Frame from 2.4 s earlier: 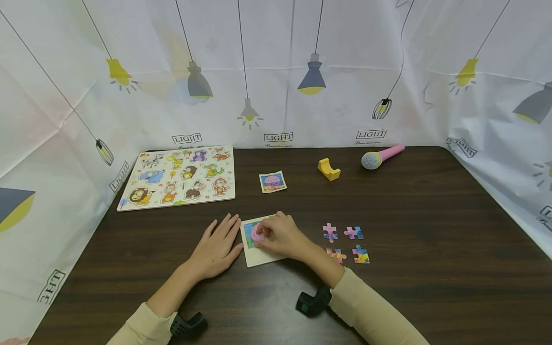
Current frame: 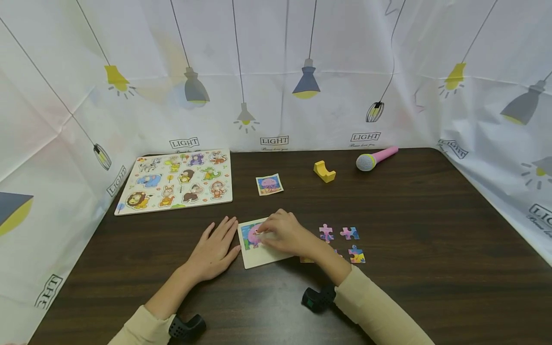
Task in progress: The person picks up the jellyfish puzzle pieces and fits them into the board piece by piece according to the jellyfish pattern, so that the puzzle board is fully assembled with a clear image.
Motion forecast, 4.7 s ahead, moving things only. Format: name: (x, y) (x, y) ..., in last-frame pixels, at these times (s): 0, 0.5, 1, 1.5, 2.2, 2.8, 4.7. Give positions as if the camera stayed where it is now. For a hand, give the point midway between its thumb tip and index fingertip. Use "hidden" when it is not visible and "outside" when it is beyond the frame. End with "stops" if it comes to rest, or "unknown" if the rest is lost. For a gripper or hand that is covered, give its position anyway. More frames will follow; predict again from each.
pink and purple puzzle piece: (326, 233) (326, 233) (326, 233) (326, 233) (325, 229) (324, 228) (266, 238)
right hand: (270, 237) (291, 227) (313, 223) (327, 229) (331, 229) (330, 222) (273, 227)

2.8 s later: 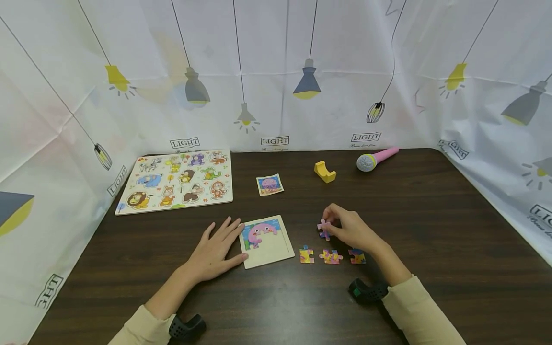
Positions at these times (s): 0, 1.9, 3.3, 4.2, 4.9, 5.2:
pink and purple puzzle piece: (324, 228) (266, 238) stops
right hand: (331, 222) (273, 227) (270, 235) (276, 232) (310, 223) (326, 219)

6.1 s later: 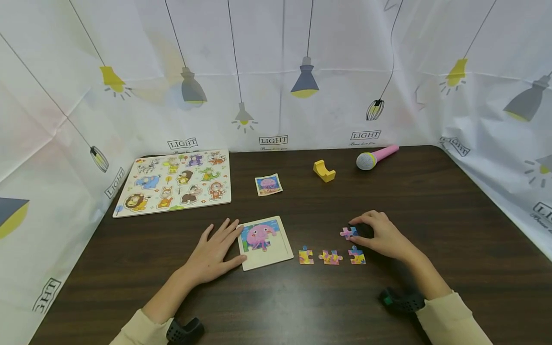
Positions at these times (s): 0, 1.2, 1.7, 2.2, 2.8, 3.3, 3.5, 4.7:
pink and blue puzzle piece: (349, 233) (349, 230) (331, 227) (310, 224) (285, 230) (276, 234) (275, 235) (276, 239)
right hand: (357, 230) (355, 227) (339, 221) (319, 218) (292, 223) (282, 230) stops

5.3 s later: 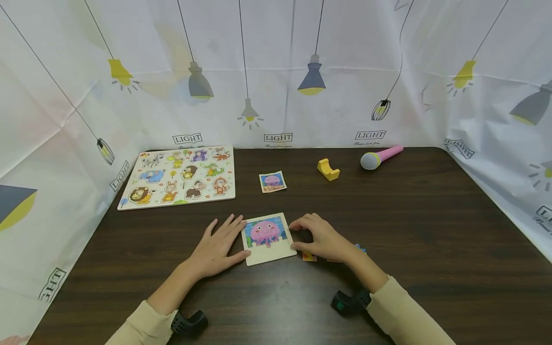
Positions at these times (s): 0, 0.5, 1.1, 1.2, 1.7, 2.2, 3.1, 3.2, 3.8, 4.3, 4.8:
yellow corner puzzle piece with blue tab: (309, 257) (309, 257) (309, 253) (309, 253) (311, 245) (304, 241) (276, 239) (272, 241) (257, 247) (254, 252) (255, 252)
right hand: (299, 235) (310, 244) (316, 250) (316, 250) (318, 240) (312, 234) (286, 229) (281, 231) (265, 236) (263, 241) (263, 242)

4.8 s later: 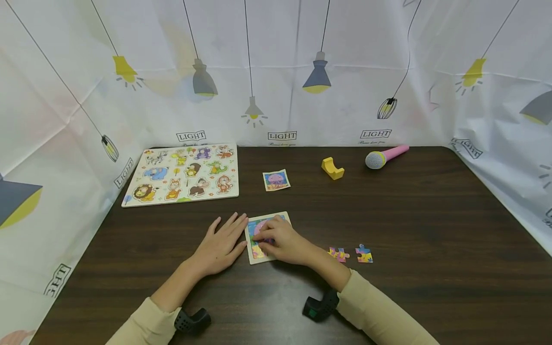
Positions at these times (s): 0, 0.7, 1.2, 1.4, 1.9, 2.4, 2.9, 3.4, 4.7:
right hand: (266, 241) (266, 242) (266, 242) (266, 243) (279, 240) (299, 233) (316, 239) (334, 247) (342, 254)

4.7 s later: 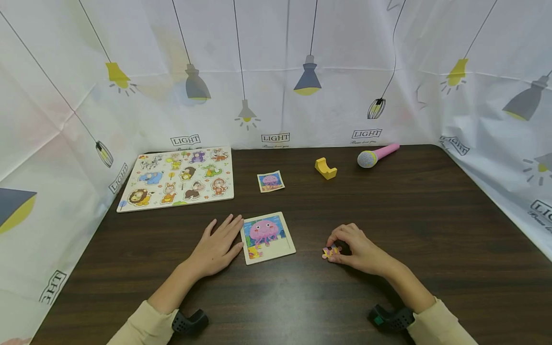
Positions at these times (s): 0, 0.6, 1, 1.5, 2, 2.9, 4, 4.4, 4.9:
yellow and magenta puzzle piece: (332, 253) (332, 251) (323, 240) (305, 236) (280, 241) (266, 248) stops
right hand: (336, 251) (336, 245) (327, 234) (308, 231) (283, 236) (270, 244) (272, 245) (272, 245) (283, 244)

